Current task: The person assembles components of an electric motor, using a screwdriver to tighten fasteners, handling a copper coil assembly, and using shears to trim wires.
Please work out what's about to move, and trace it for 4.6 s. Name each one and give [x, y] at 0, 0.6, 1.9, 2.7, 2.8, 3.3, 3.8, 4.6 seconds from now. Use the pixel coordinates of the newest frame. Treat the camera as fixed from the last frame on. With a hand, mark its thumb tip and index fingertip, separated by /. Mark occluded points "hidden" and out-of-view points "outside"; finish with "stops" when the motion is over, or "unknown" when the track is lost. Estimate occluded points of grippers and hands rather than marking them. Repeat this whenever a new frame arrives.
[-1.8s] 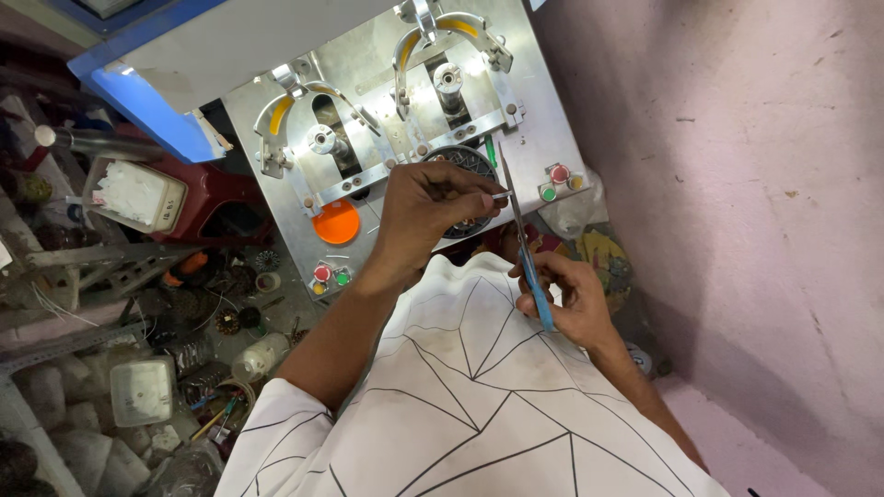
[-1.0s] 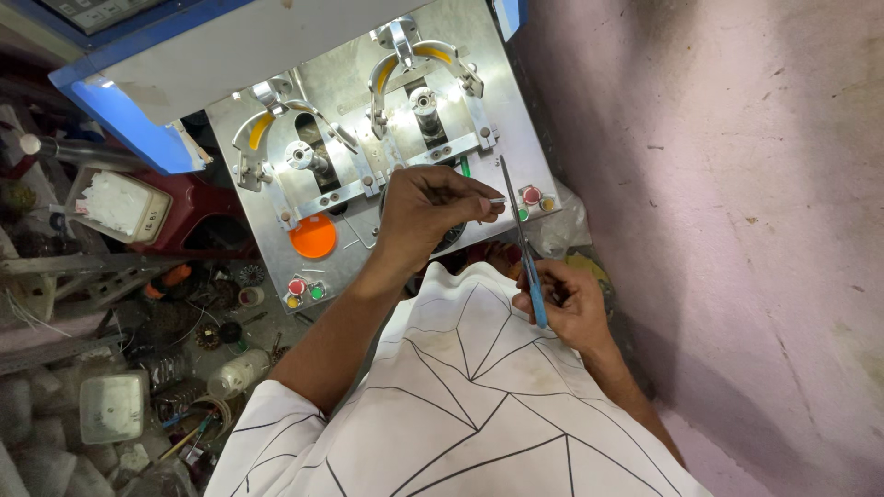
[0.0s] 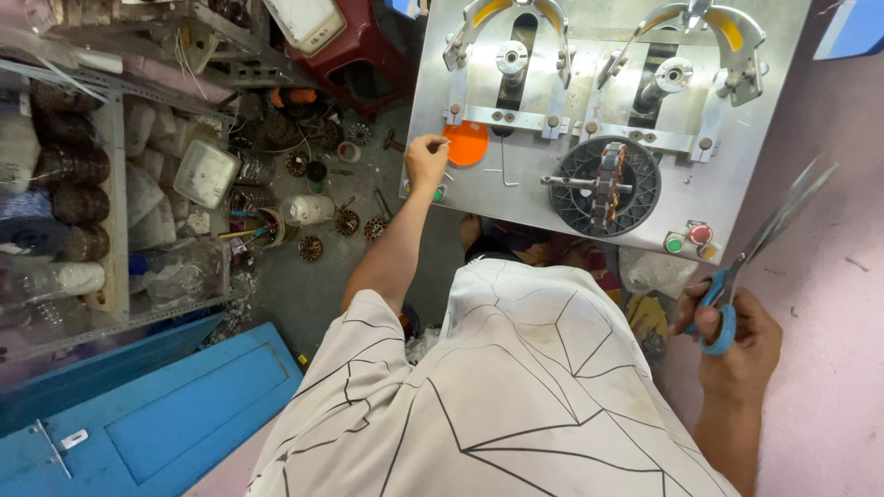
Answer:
blue-handled scissors: [740, 262] [638, 265] [647, 265] [720, 177] [767, 200] stops
copper-wound stator with shaft: [608, 186] [608, 186] [608, 186] [608, 186] [608, 186] [608, 186] [718, 196] [730, 195]
small white insulation strip: hidden hidden hidden hidden [594, 214] [662, 253] [686, 222] [683, 211]
small white insulation strip: [446, 141] hidden [467, 155] stops
left hand: [444, 144]/[443, 139] [522, 164]/[521, 158] [609, 200]/[611, 196] [578, 212]/[576, 204] [587, 219]/[587, 210] [656, 251]/[664, 232] [635, 213]/[640, 193] [628, 225]/[630, 206]
right hand: [707, 313]/[696, 296] [612, 315]/[628, 288] [618, 299]/[632, 285] [692, 200]/[702, 200] [689, 214]/[699, 207] [664, 262]/[679, 256] [683, 235]/[708, 230] [684, 232]/[702, 216]

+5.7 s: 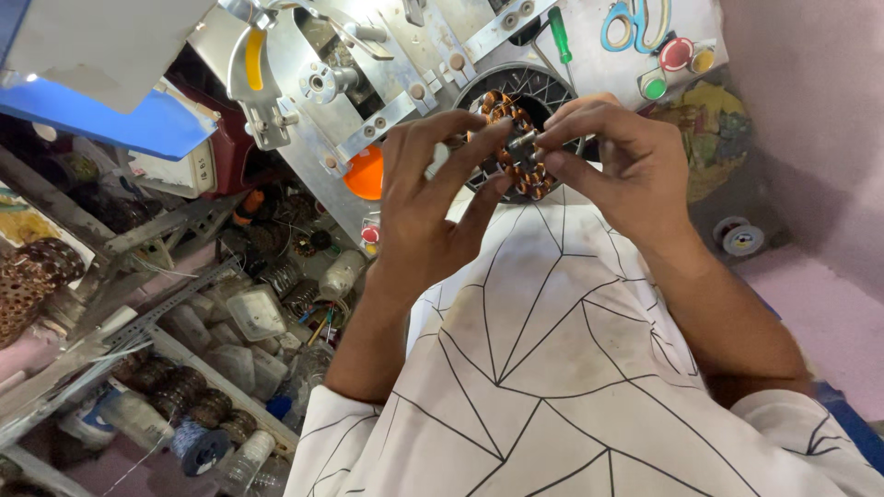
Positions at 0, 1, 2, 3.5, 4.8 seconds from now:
left hand: [503, 180]/[496, 134] [499, 180]/[492, 175] [485, 180]/[479, 164] [485, 183]/[476, 170] [480, 176]/[470, 165]
right hand: [545, 166]/[554, 143] [524, 177]/[531, 166] [530, 152]/[534, 144] [523, 154]/[519, 146] [524, 170]/[517, 144]

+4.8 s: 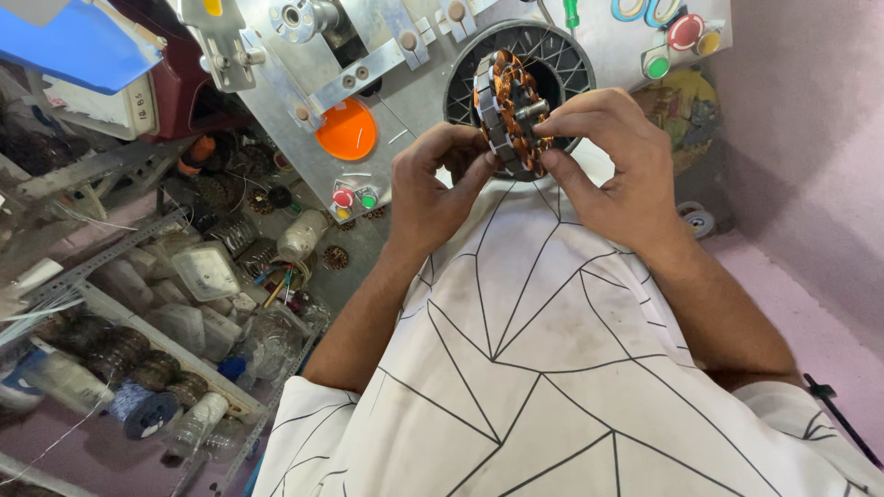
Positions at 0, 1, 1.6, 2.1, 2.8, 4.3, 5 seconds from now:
copper-wound stator with shaft: [508, 115] [518, 123] [518, 123] [522, 125] [531, 115] stops
small white insulation strip: [359, 137] [340, 160] [399, 152] [566, 131] [585, 109] [564, 137] hidden
left hand: [492, 157]/[483, 143] [373, 149]/[369, 143] [402, 152]/[387, 150] [551, 193]/[494, 53] [534, 162]/[498, 89] [541, 135]/[541, 116] [470, 122]/[465, 117]
right hand: [546, 155]/[545, 127] [576, 131]/[580, 121] [556, 166]/[562, 142] [574, 139]/[585, 120] [570, 135]/[579, 115] [560, 149]/[569, 119] [571, 126]/[582, 112]

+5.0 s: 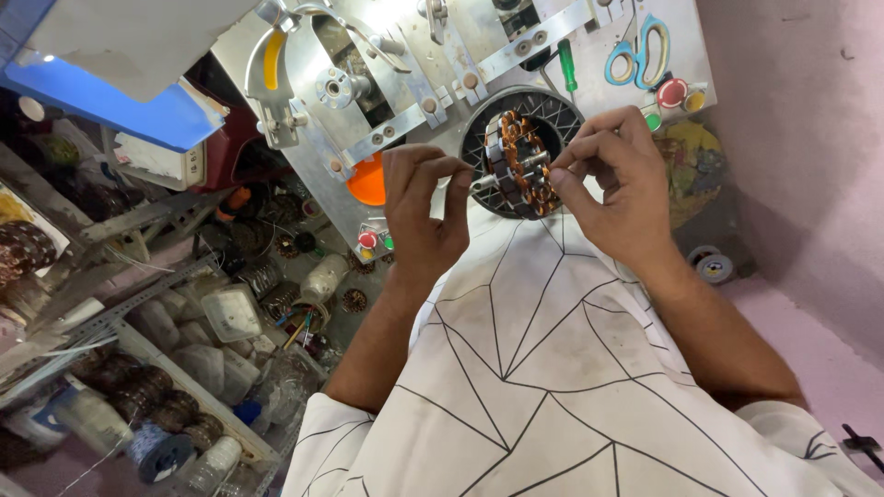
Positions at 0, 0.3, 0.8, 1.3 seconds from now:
left hand: [468, 171]/[464, 168] [494, 188]/[489, 173] [499, 188]/[493, 175] [501, 191]/[495, 177]
right hand: [554, 173]/[562, 161] [557, 169]/[563, 161] [553, 163]/[561, 149] [538, 175]/[537, 162]

